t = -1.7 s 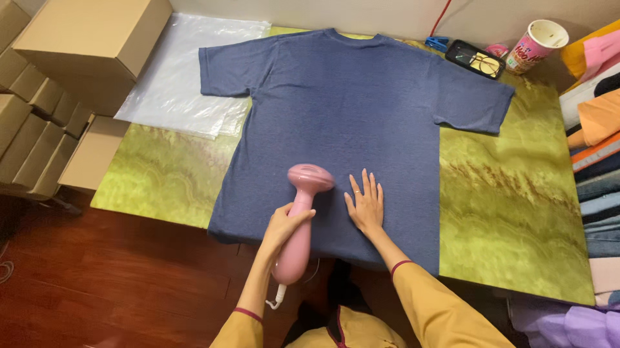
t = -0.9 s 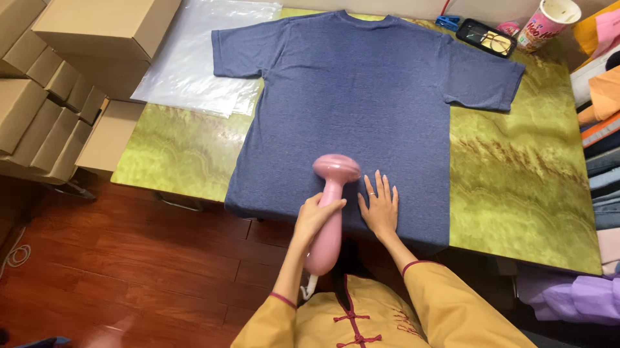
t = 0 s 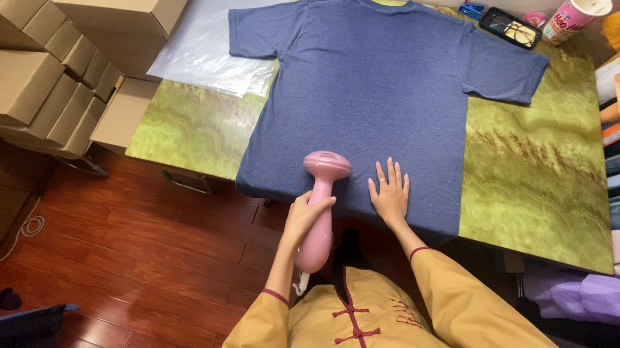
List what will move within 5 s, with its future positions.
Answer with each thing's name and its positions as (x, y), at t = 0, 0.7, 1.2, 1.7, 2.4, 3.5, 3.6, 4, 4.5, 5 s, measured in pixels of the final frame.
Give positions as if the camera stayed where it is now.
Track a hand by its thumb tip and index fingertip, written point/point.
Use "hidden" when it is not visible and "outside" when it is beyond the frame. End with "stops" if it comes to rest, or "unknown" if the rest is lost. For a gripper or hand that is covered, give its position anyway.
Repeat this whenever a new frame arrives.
pink handheld garment steamer: (319, 205) (282, 231) (277, 215) (258, 185) (275, 142) (282, 153) (286, 147) (289, 134) (307, 111) (324, 88)
left hand: (336, 201)/(326, 199) (293, 224)/(288, 232) (290, 206)/(285, 209) (270, 172)/(265, 178) (282, 129)/(277, 138) (296, 149)/(291, 151) (300, 140)/(295, 144) (304, 125)/(298, 131) (322, 97)/(314, 109) (340, 73)/(331, 87)
right hand: (371, 181)/(378, 164) (372, 183)/(380, 165) (371, 182)/(378, 165) (368, 171)/(374, 152) (347, 154)/(347, 137) (344, 152)/(344, 135) (344, 152)/(344, 134) (345, 150)/(346, 134) (364, 108)/(365, 95) (363, 85)/(368, 70)

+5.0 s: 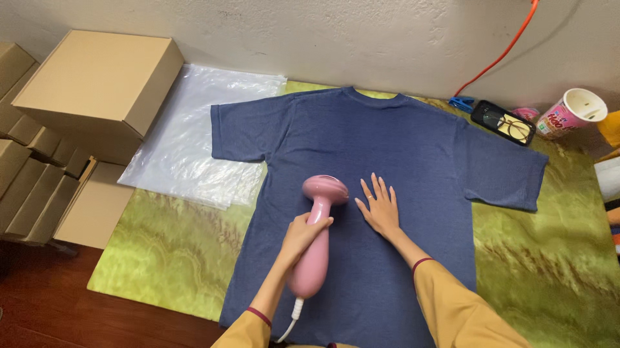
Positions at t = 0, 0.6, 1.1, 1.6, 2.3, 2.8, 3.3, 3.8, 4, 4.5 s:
pink handheld garment steamer: (316, 229) (329, 176) (336, 140) (337, 120) (336, 105) (314, 135) (315, 123) (311, 131) (308, 153) (294, 181)
left hand: (334, 218)/(323, 220) (345, 164)/(334, 171) (351, 127)/(340, 136) (351, 110)/(340, 119) (348, 94)/(338, 104) (326, 122)/(316, 133) (326, 110)/(316, 120) (325, 120)/(316, 128) (322, 143)/(314, 151) (307, 169)/(300, 176)
right hand: (357, 199)/(361, 181) (371, 169)/(378, 152) (371, 166)/(378, 150) (372, 165)/(378, 149) (372, 164)/(378, 147) (371, 165)/(378, 149) (371, 164)/(378, 148) (371, 164)/(378, 148) (372, 165)/(378, 149) (330, 194)/(331, 175)

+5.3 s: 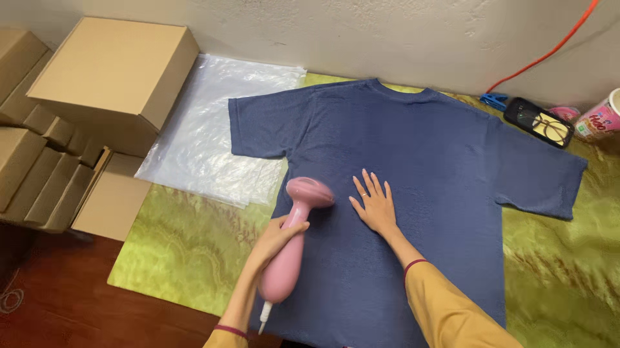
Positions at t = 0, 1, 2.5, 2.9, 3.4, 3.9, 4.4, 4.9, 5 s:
pink handheld garment steamer: (293, 232) (284, 260) (242, 322) (227, 328) (255, 329) outside outside outside outside
left hand: (307, 225)/(302, 223) (301, 260)/(297, 253) (253, 332)/(257, 315) (242, 335)/(244, 321) (269, 340)/(272, 325) outside/(246, 346) outside outside outside
right hand: (350, 198)/(354, 179) (341, 215)/(345, 196) (333, 294)/(343, 270) (335, 302)/(346, 276) (335, 300)/(346, 275) (352, 318)/(370, 294) stops

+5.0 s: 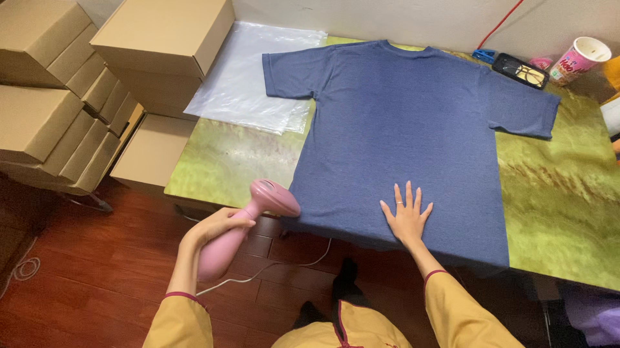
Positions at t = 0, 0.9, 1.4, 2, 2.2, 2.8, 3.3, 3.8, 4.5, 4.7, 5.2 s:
pink handheld garment steamer: (241, 223) (288, 94) (301, 83) (313, 57) (315, 49) (302, 72) (293, 75) (292, 64) (275, 67) (269, 72) (280, 78)
left hand: (252, 226)/(252, 226) (301, 85)/(296, 92) (312, 74)/(306, 84) (321, 45)/(315, 58) (325, 36)/(317, 49) (311, 61)/(306, 74) (303, 65)/(297, 78) (299, 53)/(294, 67) (282, 55)/(276, 68) (278, 61)/(272, 74) (291, 67)/(286, 80)
right hand: (382, 205)/(396, 187) (336, 118)/(341, 103) (333, 97)/(338, 86) stops

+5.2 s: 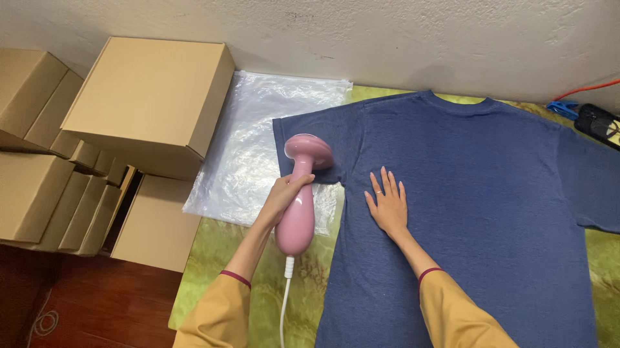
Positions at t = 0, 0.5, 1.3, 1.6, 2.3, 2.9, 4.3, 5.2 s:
pink handheld garment steamer: (299, 189) (280, 203) (327, 154) (326, 150) (330, 156) (339, 168) (340, 151) (347, 192)
left hand: (315, 181)/(308, 183) (297, 194)/(285, 197) (341, 144)/(331, 150) (337, 136)/(327, 146) (333, 141)/(334, 152) (303, 178)/(302, 134) (309, 180)/(300, 139) (306, 184)/(299, 140)

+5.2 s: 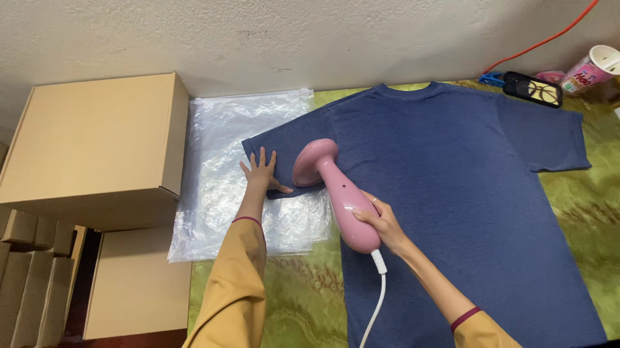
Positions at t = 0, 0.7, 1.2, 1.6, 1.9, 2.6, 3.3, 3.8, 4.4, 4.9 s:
pink handheld garment steamer: (340, 190) (443, 216) (522, 257) outside outside outside outside stops
blue T-shirt: (443, 207) (443, 207) (443, 207) (443, 207) (443, 207) (443, 207) (434, 215) (431, 218) (423, 192) (423, 189)
left hand: (292, 194)/(274, 153) (333, 188)/(329, 189) (386, 249)/(378, 247) (386, 257)/(378, 253) (392, 258)/(386, 256) (410, 288)/(397, 283) (417, 305)/(397, 281) (408, 284)/(388, 261) (390, 223)/(372, 204) (387, 220)/(372, 204)
right hand: (353, 213)/(351, 190) (489, 245)/(461, 245) (596, 308)/(564, 288) outside outside outside (549, 292)/(551, 268) (540, 271)/(541, 247) (512, 217)/(515, 198) (512, 209)/(514, 191)

